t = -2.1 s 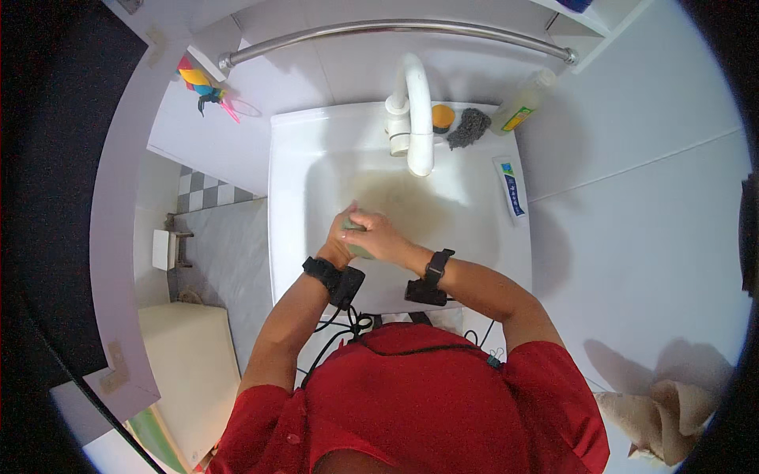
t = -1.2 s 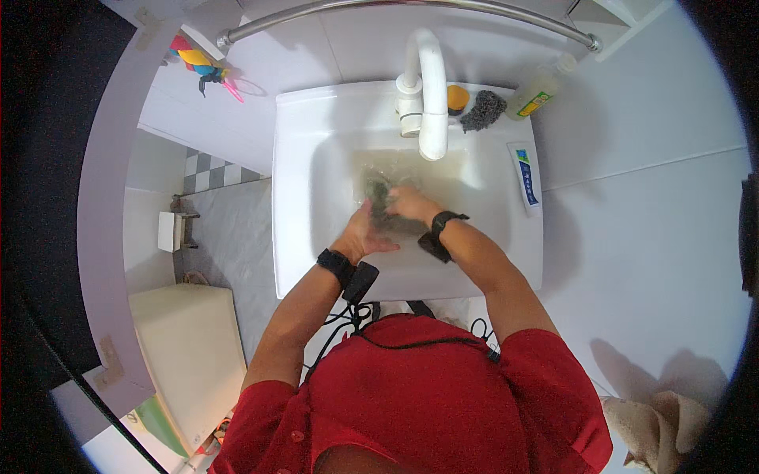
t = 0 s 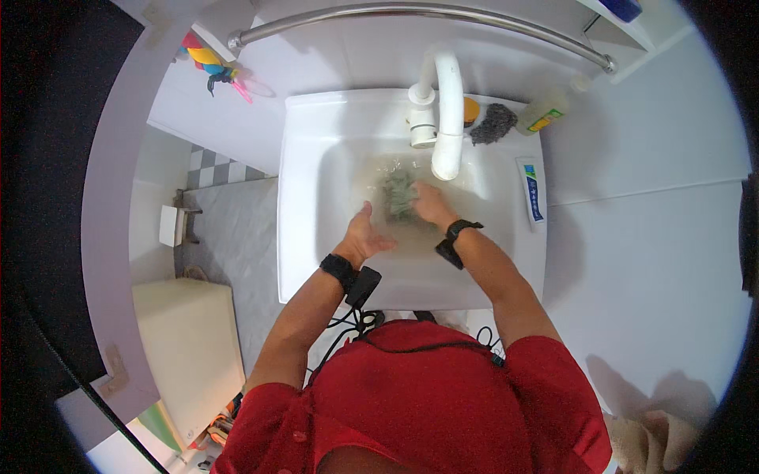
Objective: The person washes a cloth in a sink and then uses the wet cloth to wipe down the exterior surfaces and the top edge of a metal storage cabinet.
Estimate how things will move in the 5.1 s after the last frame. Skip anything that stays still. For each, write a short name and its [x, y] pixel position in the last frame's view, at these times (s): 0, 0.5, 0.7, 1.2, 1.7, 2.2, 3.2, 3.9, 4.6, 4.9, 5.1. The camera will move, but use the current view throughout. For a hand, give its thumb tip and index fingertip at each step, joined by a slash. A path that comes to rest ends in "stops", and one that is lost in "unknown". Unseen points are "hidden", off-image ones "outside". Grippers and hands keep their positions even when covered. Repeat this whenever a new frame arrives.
grey-green cloth: [400, 196] [386, 217] [363, 194] [408, 203] [354, 226] [406, 208] [383, 216] [355, 231] [398, 213] [403, 199] [367, 221]
left hand: [365, 201]/[368, 211] [381, 200]/[393, 195] [372, 192]/[383, 189] [362, 202]/[373, 207] [378, 208]/[389, 202] [377, 198]/[387, 202] [381, 201]/[391, 197] [365, 197]/[382, 200] [377, 192]/[398, 193] [372, 202]/[382, 211] [362, 196]/[383, 200]
right hand: [406, 200]/[412, 183] [379, 192]/[385, 190] [366, 205]/[373, 201] [422, 186]/[431, 175] [345, 232]/[357, 226] [415, 184]/[423, 179] [382, 195]/[391, 193] [350, 241]/[355, 230] [401, 184]/[408, 185] [416, 202]/[424, 193] [363, 243]/[375, 231]

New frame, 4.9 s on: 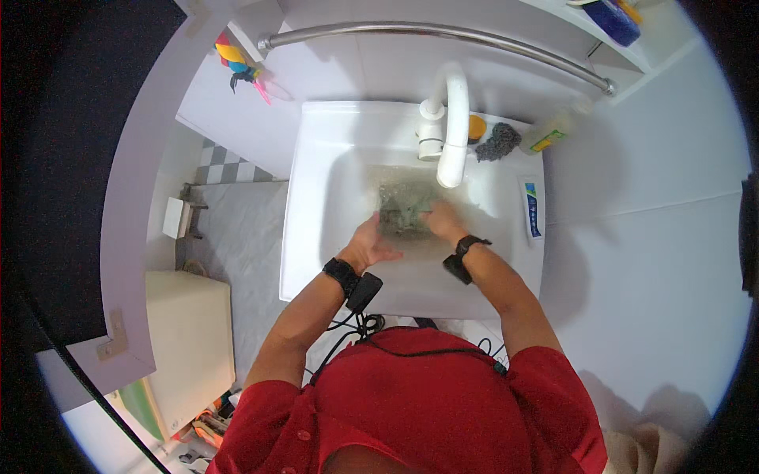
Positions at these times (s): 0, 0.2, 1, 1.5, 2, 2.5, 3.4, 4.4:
grey-green cloth: [406, 211] [371, 229] [388, 217] [389, 231] [392, 210] [396, 230] [383, 211] [382, 244]
left hand: [376, 212]/[385, 221] [367, 205]/[386, 211] [369, 197]/[395, 207] [379, 200]/[386, 204] [357, 178]/[373, 180] [396, 229]/[416, 229] [400, 234]/[397, 238] [404, 261]/[397, 259]
right hand: [418, 215]/[426, 208] [366, 248]/[377, 238] [386, 201]/[396, 196] [385, 200]/[390, 201] [403, 194]/[399, 183] [385, 210]/[376, 196] [371, 212]/[377, 200] [364, 216]/[355, 216]

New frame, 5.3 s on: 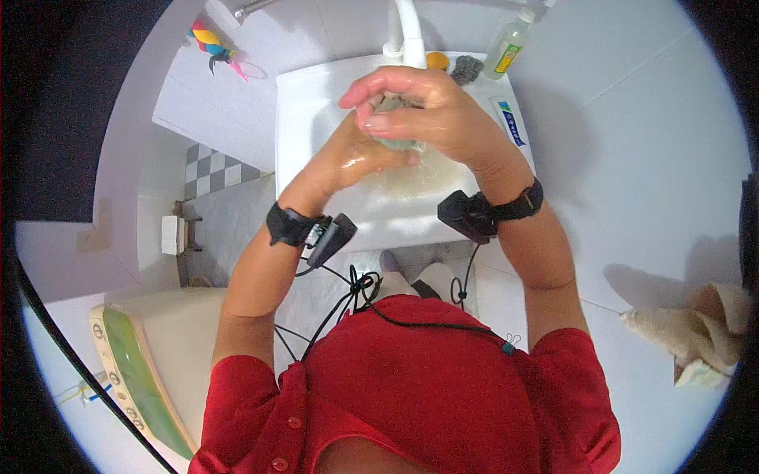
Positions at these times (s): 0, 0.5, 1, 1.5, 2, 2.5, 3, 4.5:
grey-green cloth: [395, 123] [354, 173] [505, 331] [454, 464] outside outside outside [690, 336]
left hand: [416, 156]/[412, 136] [357, 190]/[339, 176] [484, 355]/[502, 314] [463, 469]/[467, 460] outside outside outside [695, 336]/[693, 335]
right hand: [375, 113]/[357, 108] [460, 172]/[466, 159] [503, 346]/[519, 322] [441, 470]/[466, 464] outside outside outside [688, 339]/[689, 333]

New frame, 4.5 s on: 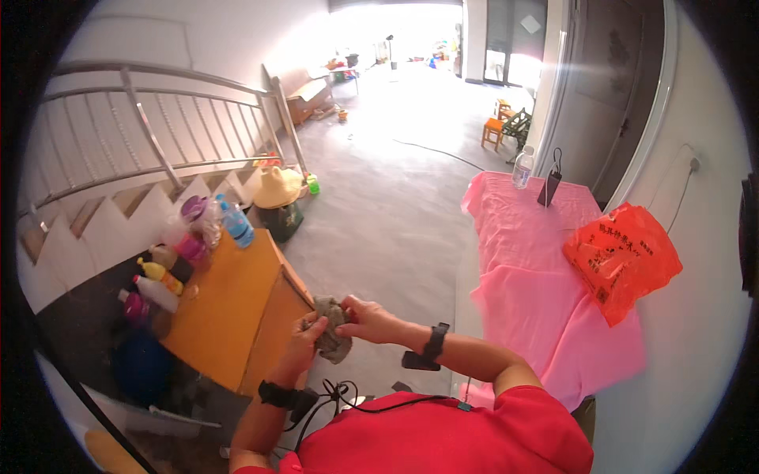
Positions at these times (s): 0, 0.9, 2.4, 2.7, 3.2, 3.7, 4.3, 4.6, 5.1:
grey-green cloth: [331, 328] [402, 164] [440, 61] [433, 65] [423, 69] [434, 54] [446, 52] [446, 53] [427, 50]
left hand: [324, 319]/[333, 314] [396, 152]/[402, 154] [420, 61]/[425, 63] [430, 63]/[434, 64] [433, 50]/[436, 50] [431, 50]/[434, 48] [444, 59]/[447, 55] [446, 54]/[447, 54] [427, 51]/[428, 51]
right hand: [338, 329]/[344, 311] [402, 159]/[405, 157] [446, 66]/[446, 63] [434, 68]/[430, 68] [428, 64]/[424, 63] [434, 52]/[431, 50] [445, 51]/[445, 51] [447, 52]/[444, 52] [428, 48]/[426, 50]

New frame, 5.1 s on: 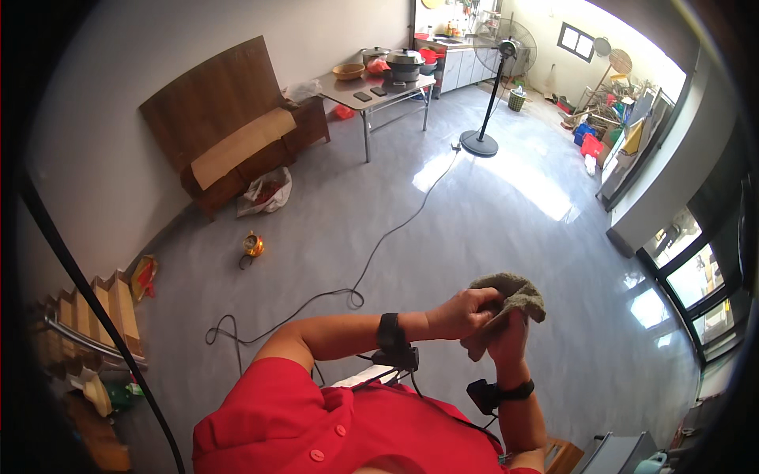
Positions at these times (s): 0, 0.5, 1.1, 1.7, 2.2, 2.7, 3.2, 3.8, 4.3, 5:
grey-green cloth: [506, 302] [504, 196] [500, 129] [521, 108] [518, 89] [536, 87] [568, 91] [574, 90] [559, 78] [581, 90]
left hand: [490, 313]/[503, 306] [516, 208]/[525, 213] [502, 137]/[507, 137] [524, 112]/[529, 113] [525, 90]/[529, 90] [539, 86]/[537, 84] [557, 80]/[557, 84] [563, 114]/[559, 118] [560, 72]/[563, 74] [582, 90]/[586, 92]
right hand: [516, 303]/[500, 291] [520, 192]/[501, 190] [503, 125]/[496, 126] [530, 107]/[522, 110] [525, 89]/[521, 92] [542, 89]/[543, 90] [573, 99]/[577, 99] [574, 93]/[575, 92] [573, 96]/[571, 95] [584, 72]/[582, 71]

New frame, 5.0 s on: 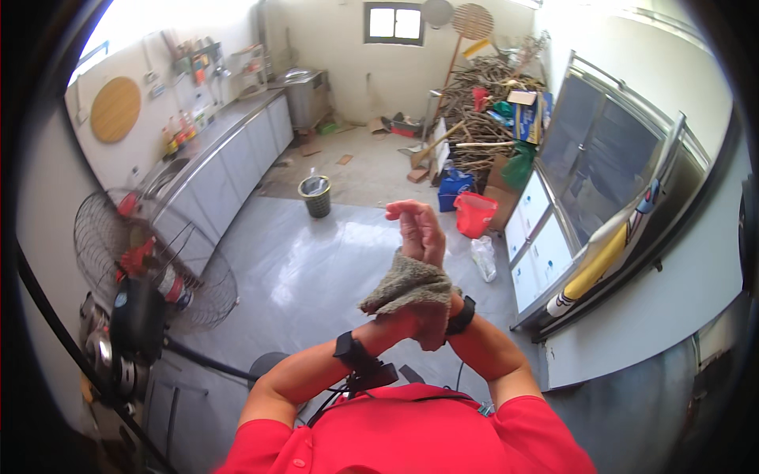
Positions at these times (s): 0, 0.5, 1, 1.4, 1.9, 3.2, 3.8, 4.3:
grey-green cloth: [412, 296] [456, 240] [441, 187] [447, 178] [444, 161] [486, 138] [474, 134] [484, 133]
left hand: [416, 289]/[434, 288] [456, 212]/[479, 216] [449, 172]/[467, 177] [451, 169]/[464, 178] [453, 170]/[458, 146] [487, 125]/[491, 133] [475, 125]/[479, 130] [485, 124]/[489, 129]
right hand: [404, 211]/[397, 205] [494, 186]/[483, 179] [466, 166]/[459, 162] [457, 159]/[458, 153] [466, 179]/[464, 173] [542, 192]/[542, 194] [578, 190]/[578, 196] [577, 189]/[574, 196]

